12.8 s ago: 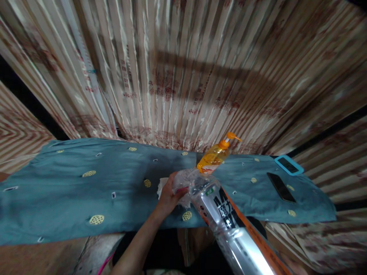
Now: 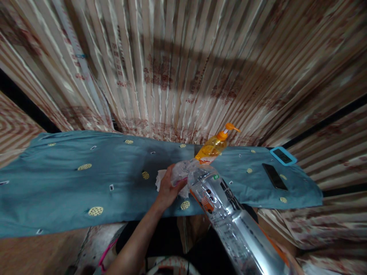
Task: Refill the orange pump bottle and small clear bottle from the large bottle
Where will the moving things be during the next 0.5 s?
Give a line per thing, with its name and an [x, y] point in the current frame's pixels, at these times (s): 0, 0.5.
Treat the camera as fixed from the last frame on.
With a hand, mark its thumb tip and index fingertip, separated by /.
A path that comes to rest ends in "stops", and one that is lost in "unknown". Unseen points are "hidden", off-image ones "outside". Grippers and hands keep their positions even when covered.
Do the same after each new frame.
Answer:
right hand: [282, 239]/[273, 235] [281, 236]/[275, 226]

